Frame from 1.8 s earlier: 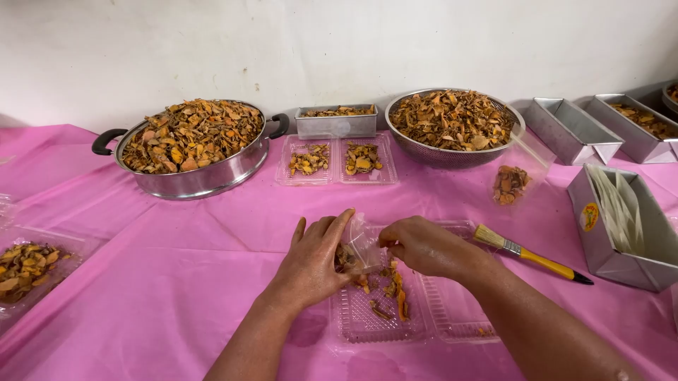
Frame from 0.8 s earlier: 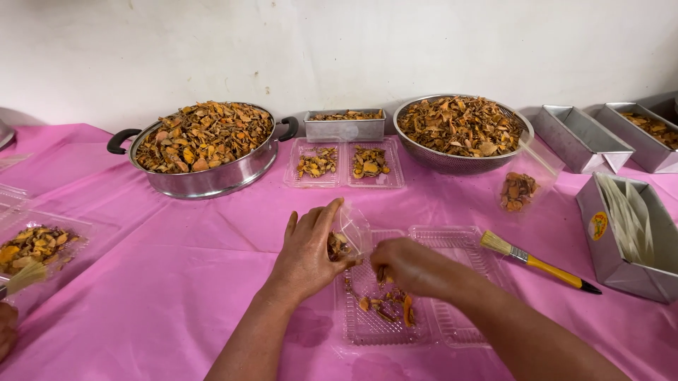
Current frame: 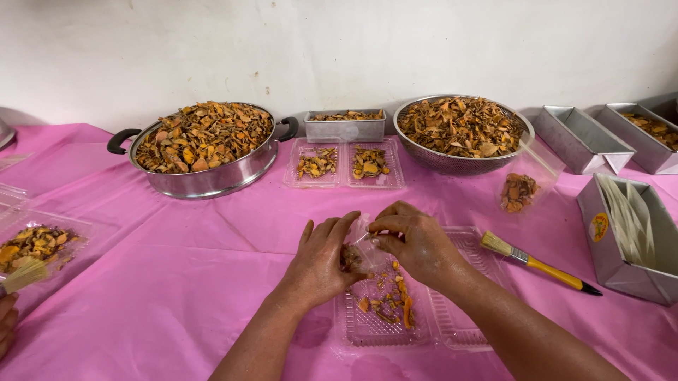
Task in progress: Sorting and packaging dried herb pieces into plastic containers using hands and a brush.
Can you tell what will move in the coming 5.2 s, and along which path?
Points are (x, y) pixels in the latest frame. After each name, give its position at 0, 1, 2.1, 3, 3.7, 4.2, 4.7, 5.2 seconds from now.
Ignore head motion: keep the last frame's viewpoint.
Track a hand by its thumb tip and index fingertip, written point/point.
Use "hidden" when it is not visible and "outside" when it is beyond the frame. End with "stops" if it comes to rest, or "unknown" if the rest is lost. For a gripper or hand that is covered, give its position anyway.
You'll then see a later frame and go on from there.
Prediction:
small clear zip bag of herbs: (358, 250) (347, 234) (358, 246) (316, 213) (332, 224) (338, 224) (347, 230) (351, 238)
left hand: (370, 280)/(357, 211) (376, 264)/(341, 196) (373, 279)/(354, 209) (355, 231)/(312, 179) (359, 241)/(319, 190) (359, 246)/(323, 189) (364, 252)/(334, 196) (373, 266)/(345, 200)
right hand: (376, 238)/(369, 231) (416, 307)/(391, 289) (401, 224)/(398, 217) (353, 283)/(344, 254) (361, 282)/(353, 268) (368, 304)/(360, 313) (362, 313)/(362, 312) (361, 217)/(356, 213)

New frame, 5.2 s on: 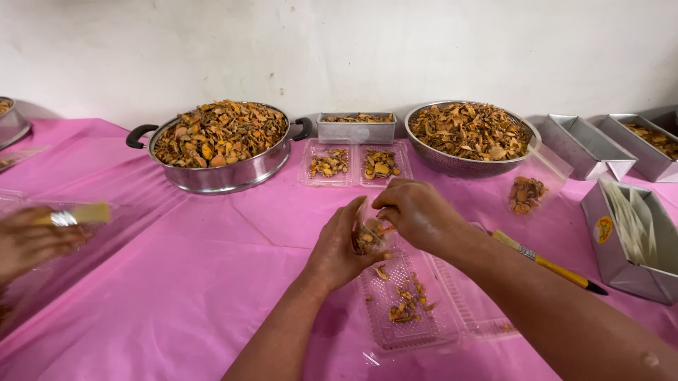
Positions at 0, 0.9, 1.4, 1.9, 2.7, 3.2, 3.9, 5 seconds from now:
small clear zip bag of herbs: (370, 233) (359, 218) (364, 226) (362, 226) (361, 224) (366, 230) (366, 228) (358, 222)
left hand: (391, 260)/(365, 197) (390, 248)/(352, 188) (393, 252)/(356, 193) (393, 254)/(358, 193) (385, 246)/(353, 190) (393, 254)/(359, 197) (394, 254)/(360, 196) (390, 244)/(352, 189)
right hand: (379, 213)/(374, 209) (405, 250)/(390, 242) (385, 225)/(379, 218) (383, 199)/(367, 189) (408, 317)/(401, 320) (405, 220)/(402, 199) (394, 197)/(383, 189) (438, 292)/(416, 278)

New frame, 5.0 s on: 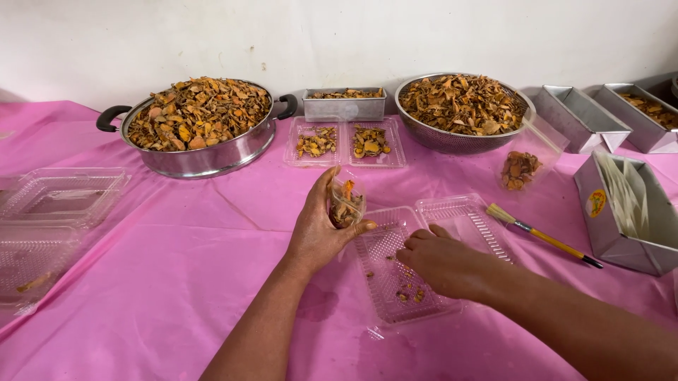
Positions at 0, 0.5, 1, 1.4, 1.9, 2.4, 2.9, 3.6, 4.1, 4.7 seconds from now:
right hand: (431, 271)/(408, 258) (429, 273)/(421, 273) (414, 264)/(401, 268) (418, 294)/(399, 271) (397, 279)/(373, 263) (366, 267)/(371, 264) (408, 266)/(396, 267) (412, 292)/(390, 271) (408, 290)/(393, 271) (406, 295)/(402, 307)

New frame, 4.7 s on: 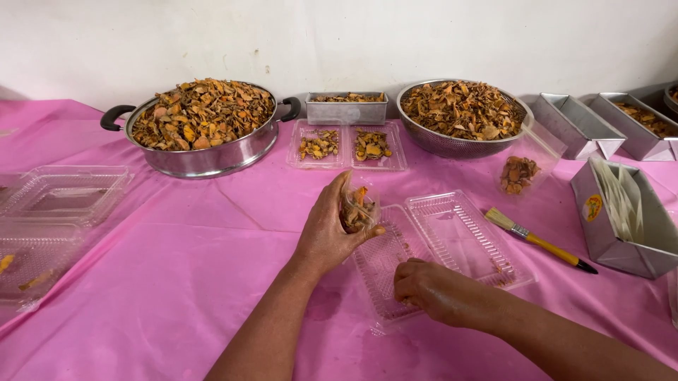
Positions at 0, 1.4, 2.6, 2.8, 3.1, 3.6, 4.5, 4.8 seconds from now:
small clear zip bag of herbs: (360, 207) (366, 209) (449, 206) (442, 210) (429, 222) (445, 220) stops
left hand: (383, 232)/(347, 171) (390, 238)/(354, 175) (440, 191)/(436, 179) (443, 187)/(437, 183) (433, 197)/(430, 197) (436, 201)/(430, 191) (436, 207)/(434, 206) (436, 206)/(435, 208)
right hand: (408, 296)/(404, 308) (389, 199)/(377, 188) (473, 189)/(458, 181) (456, 203)/(457, 195) (444, 223)/(440, 222) (462, 197)/(460, 195) (453, 211)/(444, 196) (456, 210)/(453, 199)

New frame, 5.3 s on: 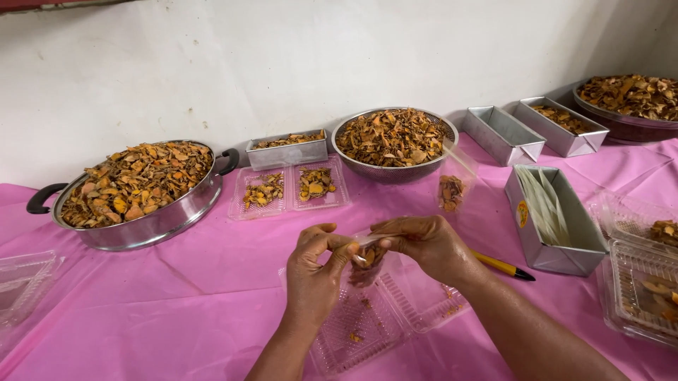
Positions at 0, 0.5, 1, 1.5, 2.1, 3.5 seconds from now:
small clear zip bag of herbs: (366, 259) (423, 196) (430, 193) (432, 193) hidden (432, 190)
clear plastic clamshell container: (386, 296) (386, 296) (365, 291) (319, 292) (161, 314) (145, 315)
clear plastic clamshell container: (290, 188) (290, 188) (290, 188) (290, 188) (290, 188) (367, 309)
left hand: (356, 246)/(354, 247) (331, 232)/(342, 225) (415, 361)/(408, 310) (347, 347)/(354, 338) (140, 378)/(177, 352) (310, 330)/(343, 296)
right hand: (381, 245)/(373, 232) (444, 184)/(441, 177) (439, 187)/(454, 163) (441, 188)/(437, 178) (430, 189)/(426, 173) (447, 341)/(421, 312)

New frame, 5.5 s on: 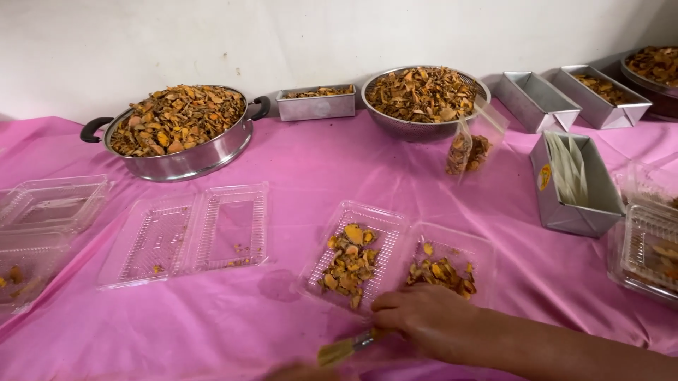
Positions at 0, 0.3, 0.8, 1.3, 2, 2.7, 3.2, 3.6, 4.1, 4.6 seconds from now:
clear plastic clamshell container: (397, 269) (396, 275) (383, 265) (384, 270) (386, 261) stops
yellow-handled brush: (379, 332) (471, 248) (460, 252) (434, 227) (487, 234) (486, 203) (467, 193) (508, 176) (488, 197) (519, 174)
small dried herb piece: hidden hidden hidden hidden hidden hidden hidden (400, 218) (396, 208) (424, 222)
left hand: (363, 355)/(369, 343) (400, 359)/(393, 313) (412, 332)/(421, 310) (421, 324)/(426, 304) (418, 311)/(421, 312) (413, 309)/(416, 295) (417, 276)/(424, 289) (402, 230)/(402, 222) (398, 216)/(394, 209) (426, 258)/(425, 259)
right hand: (395, 325)/(365, 323) (485, 254)/(460, 252) (478, 252)/(441, 256) (450, 231)/(422, 233) (491, 229)/(474, 244) (485, 200)/(456, 189) (465, 194)/(444, 193) (481, 187)/(471, 178) (470, 194)/(462, 193) (498, 170)/(488, 170)

